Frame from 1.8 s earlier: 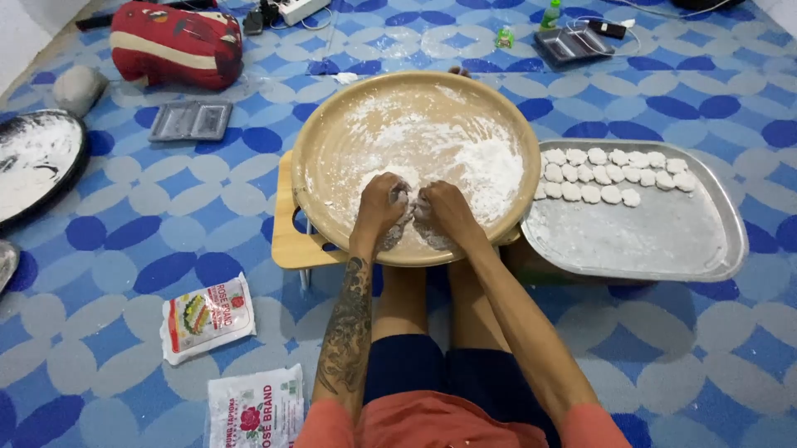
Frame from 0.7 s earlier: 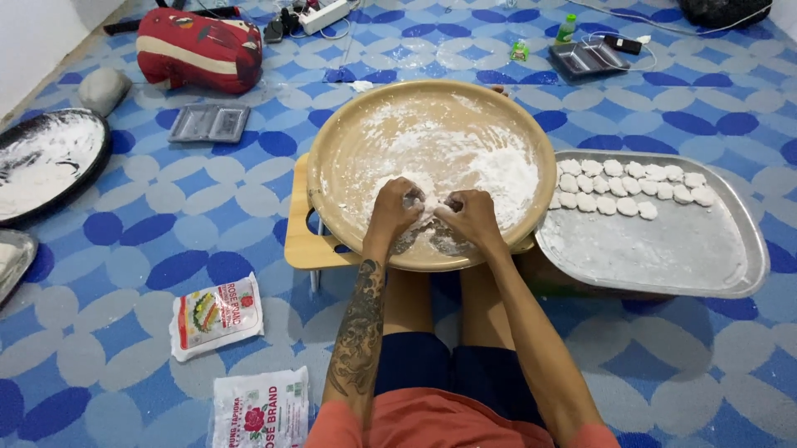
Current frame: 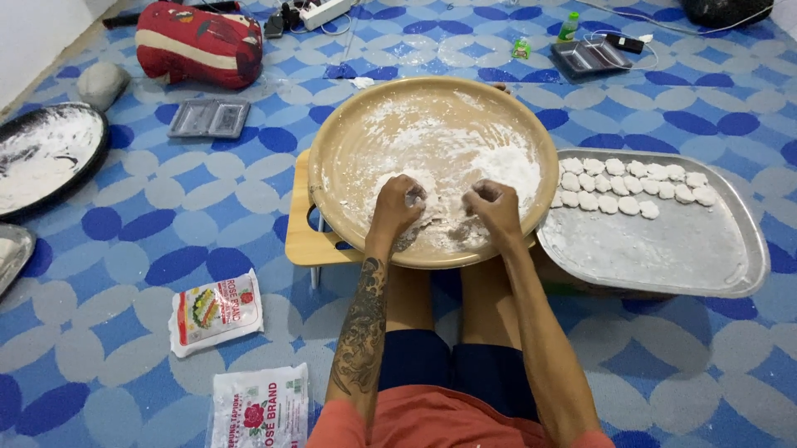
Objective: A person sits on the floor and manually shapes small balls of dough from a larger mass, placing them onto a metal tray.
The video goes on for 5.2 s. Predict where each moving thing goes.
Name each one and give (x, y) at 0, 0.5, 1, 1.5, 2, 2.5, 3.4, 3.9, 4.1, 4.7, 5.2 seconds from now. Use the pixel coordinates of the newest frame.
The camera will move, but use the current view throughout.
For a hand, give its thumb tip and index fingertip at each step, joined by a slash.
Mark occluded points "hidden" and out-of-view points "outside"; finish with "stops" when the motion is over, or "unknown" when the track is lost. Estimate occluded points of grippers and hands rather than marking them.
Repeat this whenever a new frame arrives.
small white dough piece: (477, 193) (450, 192) (451, 192) (475, 196) hidden hidden hidden (459, 190) (457, 194) (491, 199) (484, 201)
left hand: (422, 202)/(421, 197) (434, 206)/(442, 187) (439, 199)/(442, 186) (440, 211)/(441, 192) (435, 207)/(438, 196) (428, 217)/(429, 200) (445, 210)/(443, 193) (446, 204)/(451, 188) (443, 202)/(448, 190) (444, 202)/(447, 191) (444, 209)/(447, 193)
right hand: (463, 196)/(464, 200) (454, 195)/(457, 190) (449, 193)/(457, 185) (464, 198)/(470, 191) (511, 187)/(506, 182) (495, 199)/(499, 191) (492, 190)/(487, 187) (464, 194)/(466, 187) (457, 199)/(466, 189) (501, 207)/(496, 202) (484, 210)/(481, 207)

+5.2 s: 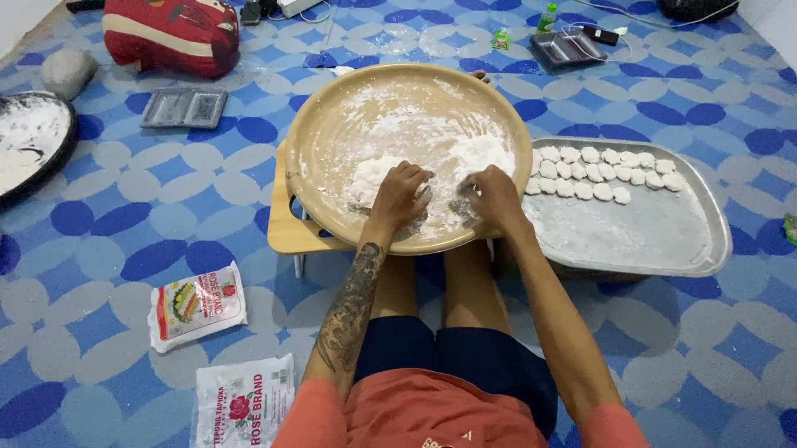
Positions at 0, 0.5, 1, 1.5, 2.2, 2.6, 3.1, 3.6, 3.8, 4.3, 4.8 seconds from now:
small white dough piece: (468, 185) (472, 173) (440, 180) (439, 180) (444, 180) (444, 179) (443, 181) (443, 183) (445, 182) (439, 181) (413, 179)
left hand: (429, 193)/(432, 177) (431, 193)/(433, 178) (428, 191)/(434, 176) (432, 186)/(435, 175) (433, 190)/(441, 175) (431, 192)/(439, 177) (427, 192)/(439, 178) (430, 194)/(440, 180) (428, 199)/(437, 180) (409, 188)/(409, 170) (248, 207)/(238, 195)
right hand: (468, 194)/(466, 191) (467, 179)/(465, 171) (440, 191)/(445, 178) (439, 187)/(448, 176) (441, 186)/(446, 183) (441, 189)/(447, 184) (439, 189)/(445, 185) (440, 191)/(444, 187) (441, 190)/(445, 185) (428, 188)/(434, 176) (400, 187)/(406, 177)

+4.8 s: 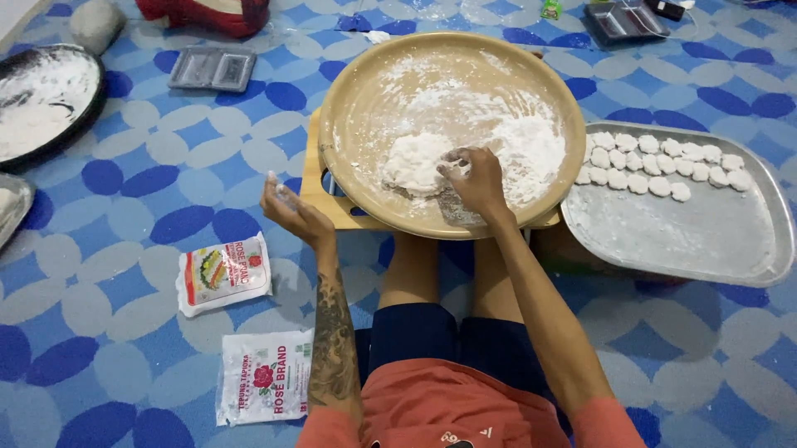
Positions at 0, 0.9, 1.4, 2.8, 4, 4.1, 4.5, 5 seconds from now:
small white dough piece: (453, 164) (485, 163) (483, 164) (501, 170) (481, 165) (486, 162) stops
left hand: (281, 186)/(271, 173) (286, 171)/(282, 159) (304, 157)/(296, 149) (447, 177)/(453, 157) (483, 172)/(478, 158) (487, 177)/(483, 149) (484, 172)/(481, 151) (492, 167)/(485, 153)
right hand: (439, 172)/(446, 162) (471, 170)/(480, 160) (477, 171)/(478, 160) (507, 165)/(500, 168) (479, 165)/(488, 160) (484, 163)/(490, 163) (484, 160)/(493, 156) (491, 158)/(495, 153)

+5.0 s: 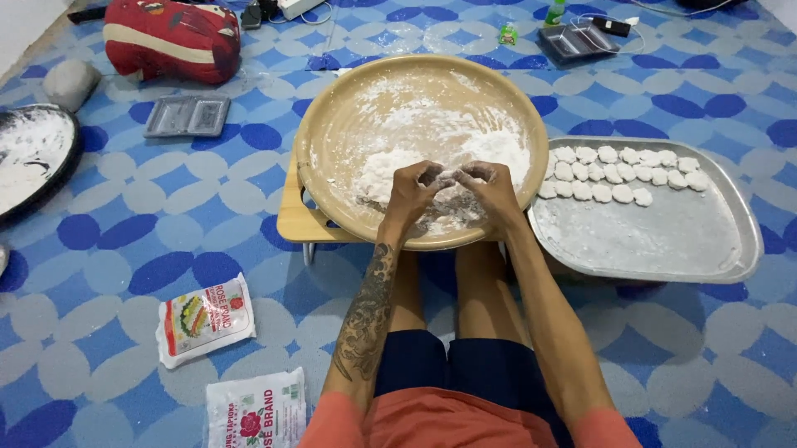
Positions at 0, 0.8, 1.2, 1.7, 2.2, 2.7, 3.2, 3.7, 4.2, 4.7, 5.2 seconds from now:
left hand: (456, 185)/(448, 172) (443, 173)/(443, 164) (446, 178)/(447, 164) stops
right hand: (454, 176)/(458, 171) (443, 192)/(457, 167) (451, 177)/(459, 167) (449, 182)/(457, 175) (449, 179)/(456, 172) (448, 184)/(454, 179) (451, 182)/(455, 176) (449, 185)/(455, 179) (454, 179)/(462, 174) stops

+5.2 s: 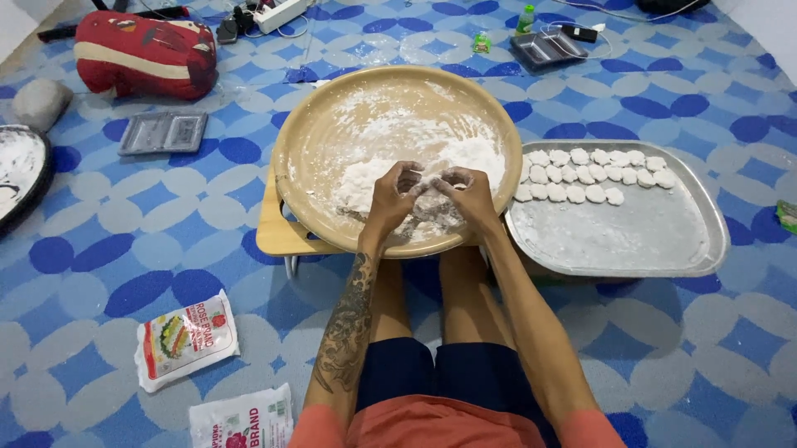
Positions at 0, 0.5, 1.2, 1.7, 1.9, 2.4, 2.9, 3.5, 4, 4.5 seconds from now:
small white dough piece: (428, 177) (431, 178) (429, 177) (429, 174) (430, 172) (468, 170) (561, 169) (604, 191) (638, 194) (638, 194)
left hand: (429, 184)/(422, 165) (430, 186)/(423, 167) (425, 183)/(415, 163) (428, 182)/(420, 162) (428, 180)/(420, 158) (468, 173)/(460, 154) (562, 167)/(562, 155) (588, 191)/(601, 186) (588, 163)/(593, 150) (383, 202)/(379, 187)
right hand: (432, 182)/(439, 177) (429, 183)/(439, 177) (428, 189)/(439, 171) (433, 181)/(439, 176) (435, 182)/(440, 177) (474, 179)/(479, 169) (575, 167)/(579, 167) (611, 192)/(617, 184) (594, 171)/(602, 165) (516, 225)/(504, 234)

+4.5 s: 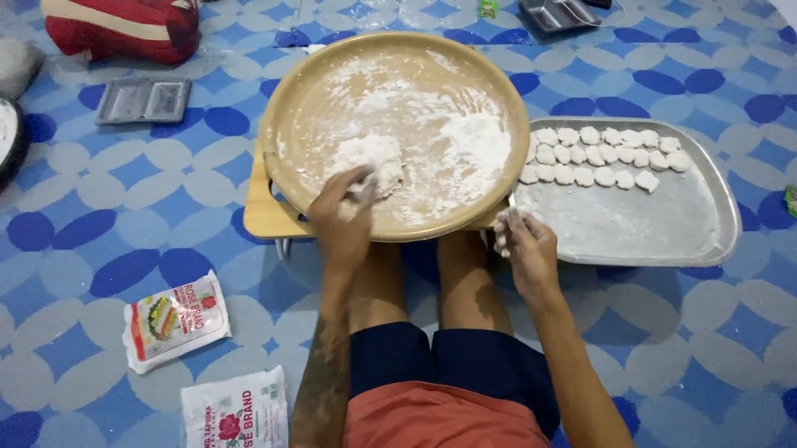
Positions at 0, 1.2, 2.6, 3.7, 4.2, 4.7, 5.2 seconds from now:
round tan tray: (395, 136) (375, 153) (376, 147) stops
small wooden folding table: (258, 188) (230, 208) (239, 216) stops
left hand: (377, 184)/(373, 168) (287, 254)/(301, 277) (295, 249)/(275, 229) (298, 225)/(272, 210) (296, 224)/(265, 205) (368, 180)/(367, 155) (372, 182)/(375, 165)
right hand: (513, 209)/(500, 217) (463, 240)/(461, 250) (450, 295)/(448, 297) (410, 209)/(421, 206) (403, 179)/(400, 167) (381, 175)/(386, 170) (388, 173)/(390, 178)

